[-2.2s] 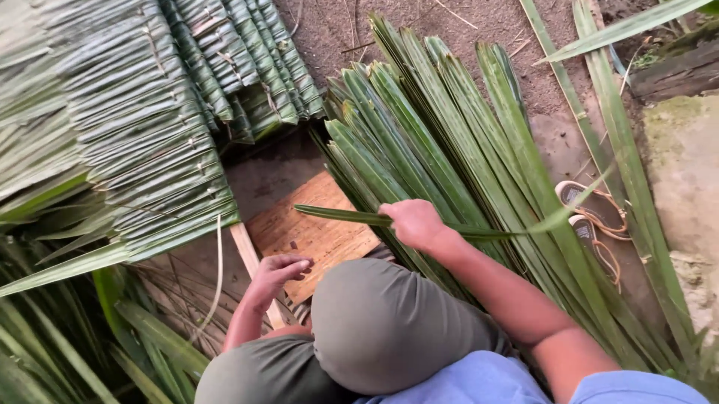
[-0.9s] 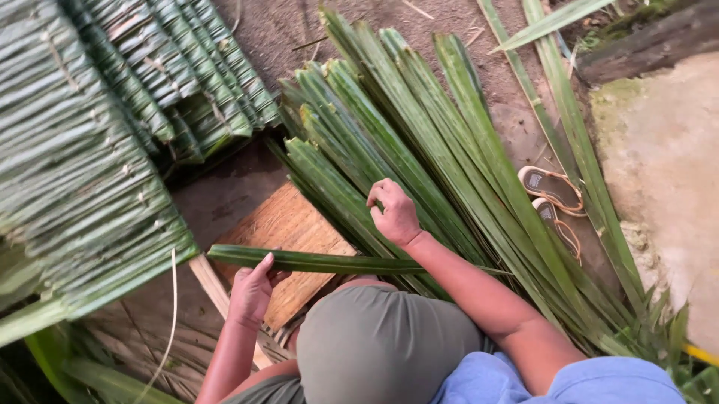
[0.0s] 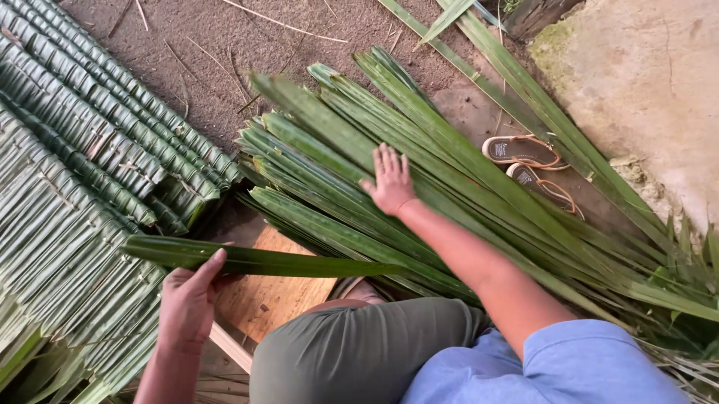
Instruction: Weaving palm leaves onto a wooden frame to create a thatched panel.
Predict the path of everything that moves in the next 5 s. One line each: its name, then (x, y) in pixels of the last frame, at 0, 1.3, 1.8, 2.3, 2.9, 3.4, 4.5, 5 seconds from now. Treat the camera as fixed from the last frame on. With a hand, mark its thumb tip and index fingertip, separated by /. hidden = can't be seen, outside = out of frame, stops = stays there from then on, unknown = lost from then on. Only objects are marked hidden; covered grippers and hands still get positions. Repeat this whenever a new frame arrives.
dark green folded palm leaf: (261, 261) (278, 267) (279, 272) (268, 293) (276, 304) (281, 305) (269, 292) (262, 303)
long light green palm leaf: (388, 171) (454, 158) (434, 155) (434, 155) hidden hidden hidden hidden
left hand: (214, 258)/(222, 257) (226, 263)/(234, 261) (237, 248)/(238, 265) (237, 284)/(240, 287) (256, 296)/(262, 298) (260, 299)/(267, 299) (246, 289)/(250, 285) (251, 296)/(248, 297)
right hand: (362, 178)/(377, 147) (428, 148)/(427, 146) (355, 221)/(344, 201) (359, 223)/(332, 192) (297, 252)/(296, 242) (275, 232)/(273, 228) (280, 289)/(265, 275) (273, 279)/(272, 274)

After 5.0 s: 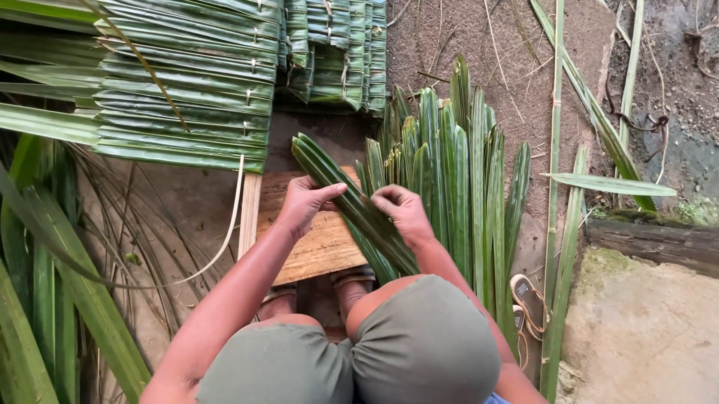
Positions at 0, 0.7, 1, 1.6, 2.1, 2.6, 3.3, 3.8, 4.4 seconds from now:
dark green folded palm leaf: (343, 202) (349, 207) (348, 212) (333, 220) (339, 216) (348, 213) (343, 218) (345, 227) (350, 230)
olive green palm leaf: (368, 211) (374, 199) (391, 192) (409, 196) hidden hidden hidden hidden hidden
dark green palm leaf: (368, 247) (368, 247) (368, 247) (357, 202) (378, 200) (378, 203) (401, 204) hidden hidden
overlapped pair of palm leaves: hidden hidden hidden hidden hidden hidden hidden (381, 220) (390, 206)
left hand: (346, 189)/(337, 185) (348, 194)/(344, 181) (338, 186)/(334, 179) (328, 197)/(320, 199) (333, 194)/(326, 193) (350, 200)/(347, 182) (340, 193)/(330, 181) (336, 213)/(320, 231) (373, 181)/(373, 168)
right hand: (372, 200)/(373, 195) (379, 192)/(379, 187) (389, 196)/(392, 188) (345, 205)/(361, 191) (372, 197)/(369, 191) (376, 205)/(374, 207) (405, 201)/(407, 198) (367, 208)/(372, 206) (403, 203)/(400, 204)

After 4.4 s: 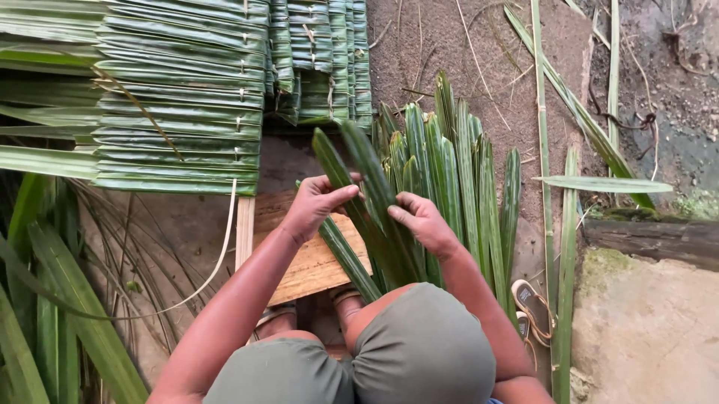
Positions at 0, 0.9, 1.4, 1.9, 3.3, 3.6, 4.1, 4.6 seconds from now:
overlapped pair of palm leaves: (376, 213) (366, 213) (357, 208) (344, 237) (232, 187) stops
left hand: (357, 190)/(357, 179) (357, 191)/(349, 191) (352, 181)/(342, 184) (294, 228)/(287, 229) (168, 171)/(168, 178) (206, 172)/(200, 174) (221, 173)/(204, 170) (225, 176)/(207, 169)
right hand: (388, 209)/(386, 210) (373, 218)/(373, 221) (368, 215)/(369, 213) (354, 244)/(364, 239) (240, 187)/(249, 183) stops

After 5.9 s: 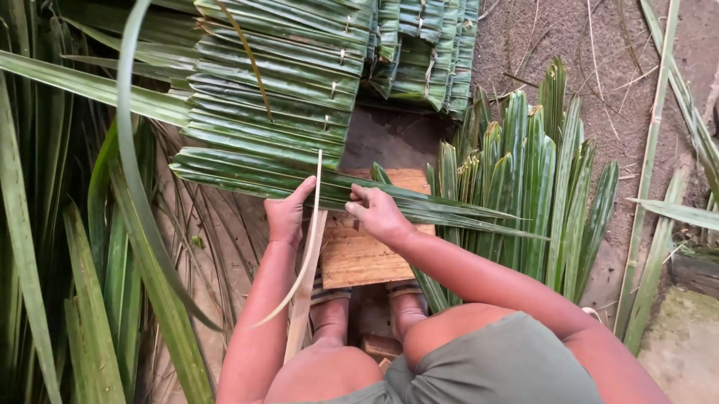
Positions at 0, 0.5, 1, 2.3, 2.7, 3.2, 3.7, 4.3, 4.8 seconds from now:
overlapped pair of palm leaves: (331, 193) (304, 186) (275, 173) (260, 179) (265, 172) (269, 169) (262, 168) (261, 166) (256, 164)
left hand: (317, 182)/(300, 174) (314, 177)/(300, 172) (280, 182)/(291, 182) (302, 171)/(293, 177) (305, 170)/(296, 179) (307, 165)/(303, 188) (306, 169)/(293, 172) (310, 158)/(300, 167) (302, 158)/(290, 161)
right hand: (346, 209)/(351, 189) (316, 181)/(323, 186) (313, 177)/(320, 179) (337, 170)/(336, 167) (339, 197)/(340, 210) (333, 192)/(332, 211) (338, 184)/(335, 203) (318, 156)/(323, 154) (322, 164)/(327, 163)

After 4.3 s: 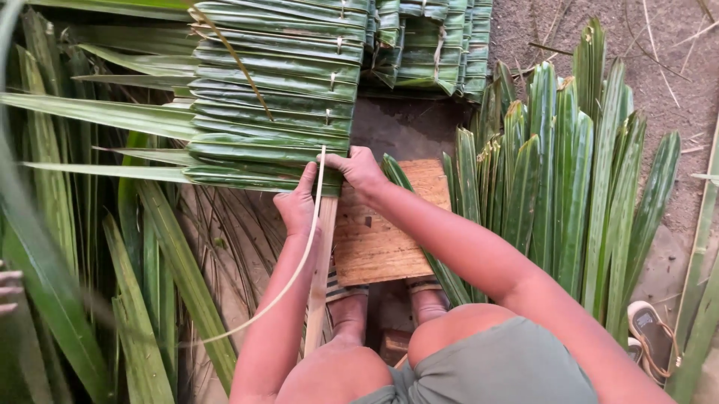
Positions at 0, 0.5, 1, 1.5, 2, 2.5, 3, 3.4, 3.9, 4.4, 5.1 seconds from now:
overlapped pair of palm leaves: (267, 175) (263, 173) (259, 172) (255, 180) (246, 184) (250, 181) (253, 178) (258, 179) stops
left hand: (313, 163)/(306, 172) (306, 163)/(296, 167) (305, 163)/(307, 167) (307, 169)/(296, 175) (304, 167)/(295, 169) (302, 166)/(289, 166) (302, 165)/(293, 170) (310, 167)/(301, 174) (295, 169)/(294, 174) (294, 160)/(292, 165) (306, 166)/(306, 178)
right hand: (322, 159)/(328, 157) (327, 167)/(333, 165) (311, 159)/(318, 157) (337, 139)/(348, 117) (274, 151)/(276, 140) (268, 164)/(266, 153) (266, 132)/(267, 126) (319, 167)/(321, 167) (308, 179)/(316, 169) (310, 162)/(319, 161) (314, 161)/(319, 163)

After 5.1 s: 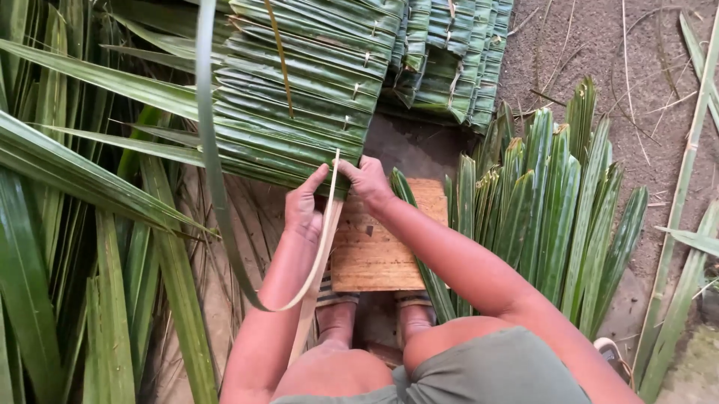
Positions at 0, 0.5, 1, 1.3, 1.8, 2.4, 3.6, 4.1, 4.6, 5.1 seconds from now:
long thin stitching strip: (258, 305) (258, 305) (275, 363) (315, 398) outside (415, 362) (248, 320) (110, 286) (240, 308) (258, 331)
left hand: (330, 164)/(325, 176) (336, 160)/(324, 169) (330, 160)/(320, 169) (334, 164)/(322, 171) (332, 169)/(321, 176) (330, 171)/(320, 175) (329, 163)/(321, 172) (339, 152)/(325, 170) (343, 154)/(328, 163) (345, 157)/(312, 178)
right hand: (334, 161)/(337, 164) (351, 128)/(355, 111) (298, 109)/(306, 101) (338, 106)/(344, 108) (345, 167)/(349, 167) (344, 165)/(345, 167) (347, 174)/(348, 170) (352, 175)/(358, 178) (356, 174)/(361, 173) (355, 173)/(355, 173)

